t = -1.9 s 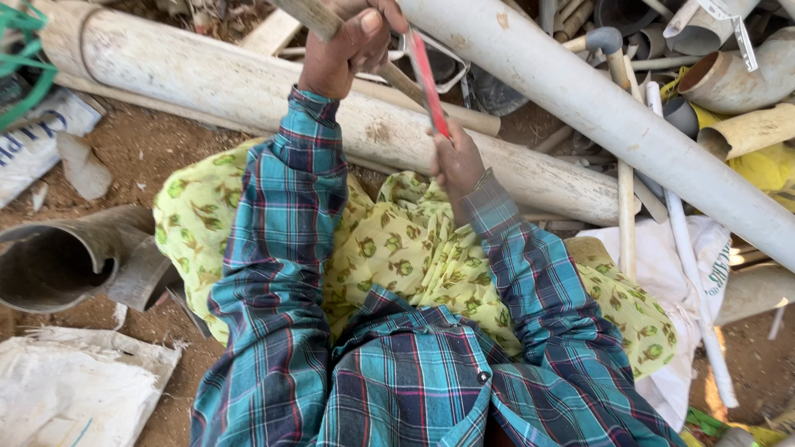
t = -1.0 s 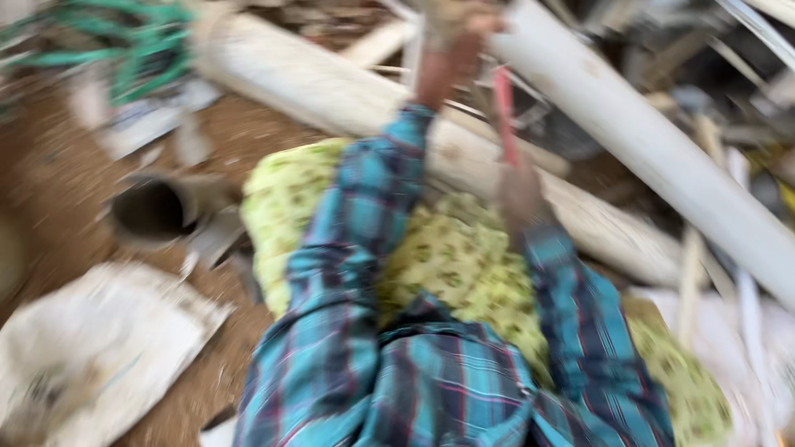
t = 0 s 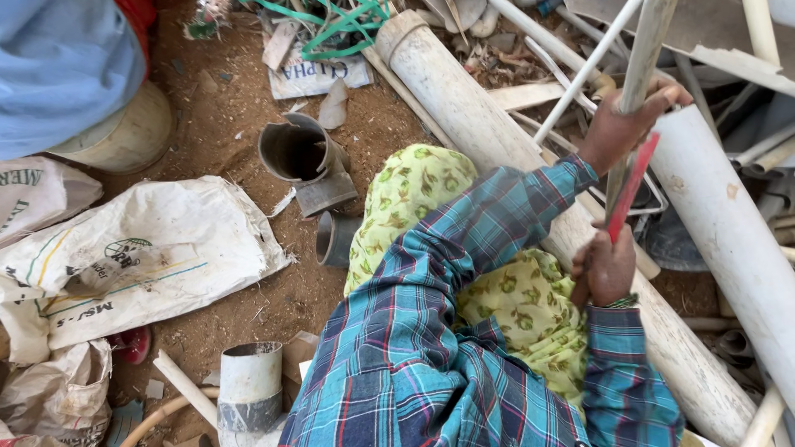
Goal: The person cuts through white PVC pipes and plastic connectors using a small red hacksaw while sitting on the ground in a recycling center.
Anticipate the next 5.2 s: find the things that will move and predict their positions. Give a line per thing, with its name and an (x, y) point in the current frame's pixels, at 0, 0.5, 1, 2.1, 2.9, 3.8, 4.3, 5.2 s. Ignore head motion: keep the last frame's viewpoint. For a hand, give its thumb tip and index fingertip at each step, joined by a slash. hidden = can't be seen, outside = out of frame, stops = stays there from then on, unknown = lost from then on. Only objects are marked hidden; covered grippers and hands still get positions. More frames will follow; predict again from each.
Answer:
red hacksaw blade tool: (617, 219) (620, 223) (598, 222) (607, 247) (613, 234) (619, 245) (617, 243) (604, 232)
long thin grey PVC pipe: (634, 93) (627, 111) (595, 98) (591, 103) (600, 105) (610, 121) (615, 129) (577, 110)
left hand: (670, 99)/(681, 105) (663, 116)/(672, 120) (628, 84)/(638, 96) (626, 88)/(637, 98) (639, 101)/(649, 105) (635, 111)/(624, 132) (643, 124)/(651, 140) (611, 90)/(612, 85)
right hand: (604, 235)/(597, 230) (606, 238)/(598, 235) (588, 237)/(579, 234) (597, 254)/(598, 248) (606, 240)/(598, 244) (606, 250)/(609, 246) (607, 257)/(611, 255) (592, 243)/(592, 237)

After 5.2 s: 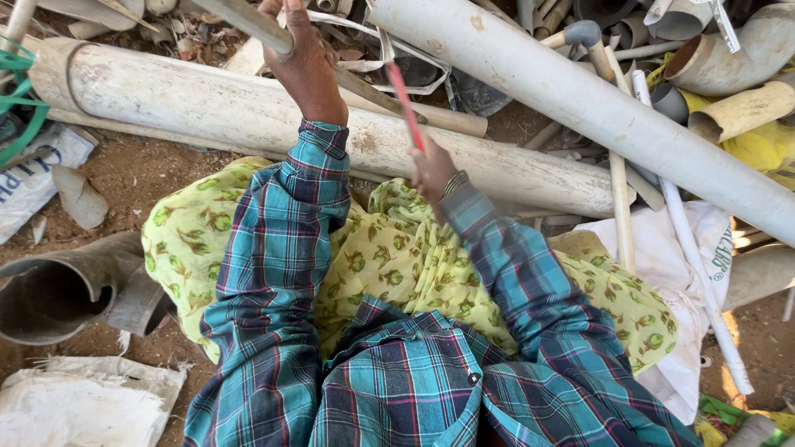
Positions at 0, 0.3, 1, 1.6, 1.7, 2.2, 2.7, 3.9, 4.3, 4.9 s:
red hacksaw blade tool: (414, 130) (423, 136) (395, 108) (421, 128) (421, 132) (408, 134) (390, 126) (387, 128) (398, 114) (439, 145)
long thin grey PVC pipe: (288, 45) (289, 37) (307, 31) (286, 32) (293, 32) (297, 35) (281, 30) (285, 30) (268, 28) (302, 56)
left hand: (296, 7)/outside (297, 4)/(293, 2) outside/(332, 18) outside/(302, 7) (313, 6)/outside (314, 3)/outside outside/(292, 3) outside/(309, 5) outside/(292, 24) (306, 17)/(326, 22)
right hand: (410, 146)/(410, 140) (414, 150)/(415, 146) (399, 144)/(394, 144) (414, 146)/(415, 136) (418, 145)/(419, 140) (400, 153)/(398, 154) (385, 150)/(383, 147) (394, 154)/(397, 144) (405, 147)/(403, 150) (429, 161)/(435, 151)

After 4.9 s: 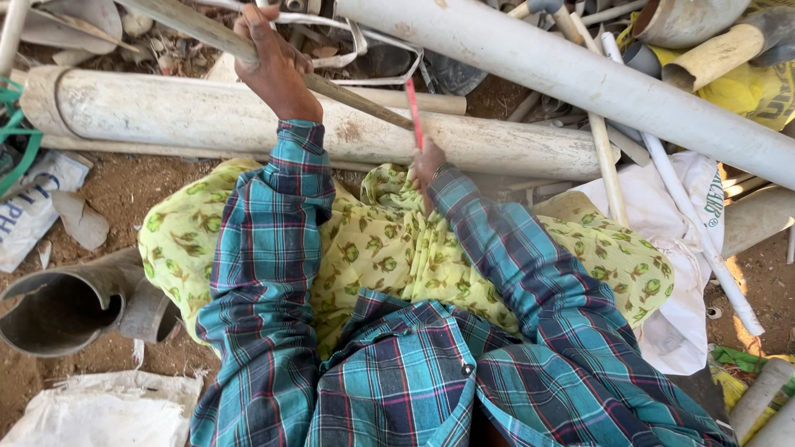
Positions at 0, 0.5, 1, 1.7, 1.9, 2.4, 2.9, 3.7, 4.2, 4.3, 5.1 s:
red hacksaw blade tool: (417, 130) (403, 129) (378, 110) (412, 135) (386, 115) (402, 122) (425, 137) (407, 127) (417, 137) (411, 136) (418, 133)
long thin grey PVC pipe: (258, 56) (287, 56) (294, 50) (291, 52) (305, 47) (304, 57) (303, 64) (306, 58) (309, 56) (309, 58) (324, 54)
left hand: (254, 15)/(277, 18) (291, 13)/(309, 17) (309, 20)/(320, 19) (305, 26)/(304, 19) (316, 27)/(310, 24) (315, 31)/(316, 34) (318, 36)/(327, 48) (316, 39)/(324, 44) (322, 41)/(330, 35) (321, 43)/(322, 35) (337, 47)/(339, 43)
right hand: (410, 148)/(414, 138) (403, 153)/(406, 142) (387, 154)/(385, 148) (402, 156)/(403, 153) (393, 155)/(392, 143) (402, 150)/(403, 145) (418, 158)/(420, 143) (405, 154)/(417, 131) (405, 153)/(404, 150) (405, 156)/(409, 147) (408, 152)/(409, 139)

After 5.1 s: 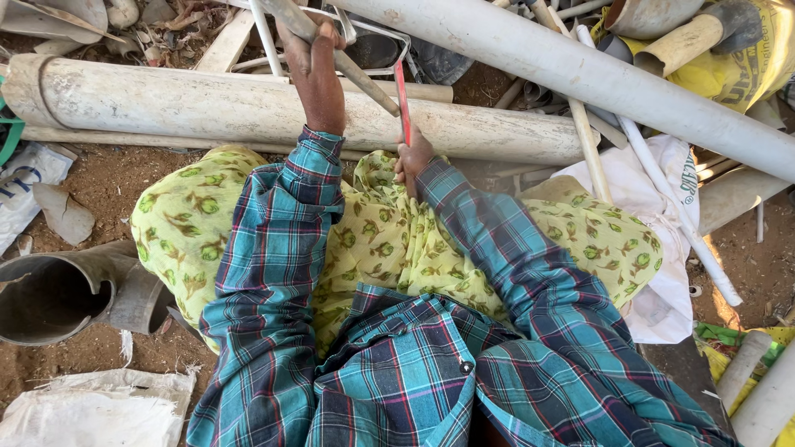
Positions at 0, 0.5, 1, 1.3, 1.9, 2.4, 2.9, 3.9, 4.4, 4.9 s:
red hacksaw blade tool: (405, 122) (398, 115) (391, 112) (386, 108) (394, 113) (387, 105) (381, 100) (389, 102) (402, 114) (403, 119)
left hand: (325, 28)/(326, 23) (326, 26)/(319, 16) (331, 28)/(322, 16) (322, 21)/(312, 14) (322, 25)/(317, 5) (337, 21)/(325, 20) (339, 23)/(329, 23) (339, 19)/(326, 20) (330, 17)/(318, 17) (337, 22)/(324, 19)
right hand: (395, 142)/(396, 128) (393, 142)/(392, 132) (388, 139)/(388, 131) (383, 134)/(380, 128) (392, 140)/(391, 130) (385, 140)/(383, 128) (377, 141)/(374, 130) (388, 137)/(387, 128) (396, 140)/(399, 136) (393, 142)/(393, 133)

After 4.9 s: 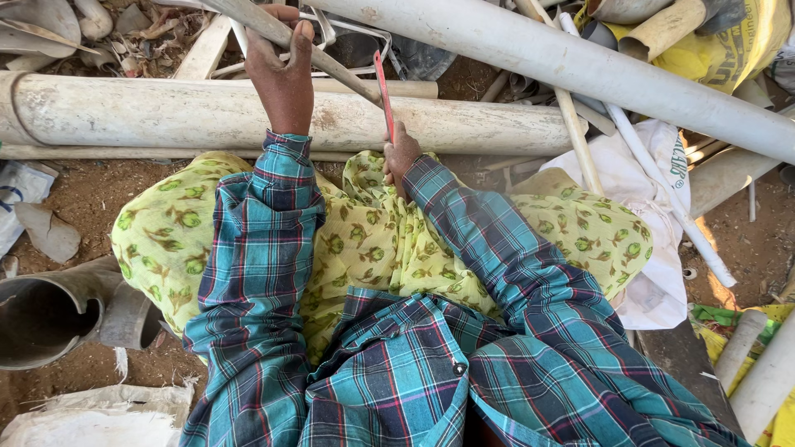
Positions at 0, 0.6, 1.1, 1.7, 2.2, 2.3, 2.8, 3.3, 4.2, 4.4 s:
red hacksaw blade tool: (389, 118) (367, 102) (368, 103) (383, 105) (388, 110) (379, 112) (364, 109) (350, 100) (346, 97) (384, 106)
long thin grey PVC pipe: (281, 36) (289, 50) (294, 49) (272, 54) (269, 62) (268, 59) (268, 61) (274, 51) (277, 54) (276, 64)
left hand: (310, 26)/(298, 24) (327, 45)/(321, 48) (330, 45)/(324, 52) (301, 51)/(293, 45) (298, 56)/(290, 48) (301, 55)/(295, 49) (300, 59)/(294, 50) (306, 54)/(302, 47) (310, 59)/(307, 28) (309, 54)/(303, 29)
right hand: (381, 142)/(380, 133) (369, 139)/(364, 129) (371, 142)/(368, 133) (385, 137)/(384, 117) (387, 139)/(384, 130) (380, 141)/(379, 132) (369, 146)/(366, 136) (358, 146)/(354, 136) (356, 143)/(355, 133) (384, 136)/(386, 129)

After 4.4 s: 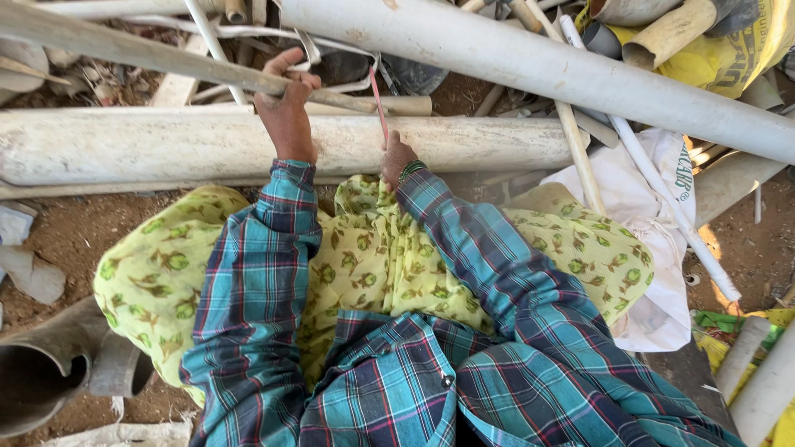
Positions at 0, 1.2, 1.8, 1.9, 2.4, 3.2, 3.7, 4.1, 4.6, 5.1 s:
red hacksaw blade tool: (381, 118) (356, 117) (389, 125) (375, 129) (358, 125) (386, 129) (362, 127) (370, 129) (353, 126) (353, 119)
left hand: (304, 74)/(298, 51) (307, 75)/(300, 50) (305, 67)/(290, 52) (308, 69)/(292, 52) (302, 71)/(290, 56) (288, 65)/(286, 67) (296, 70)/(292, 71) (298, 74)/(292, 73) (305, 75)/(300, 76) (308, 72)/(303, 72)
right hand: (382, 147)/(384, 141) (364, 151)/(360, 143) (390, 138)/(381, 152) (376, 155)/(375, 147) (367, 159)/(365, 150) (385, 146)/(384, 146) (371, 156)/(368, 150) (376, 156)/(373, 151) (364, 161)/(362, 154) (362, 160)/(359, 153)

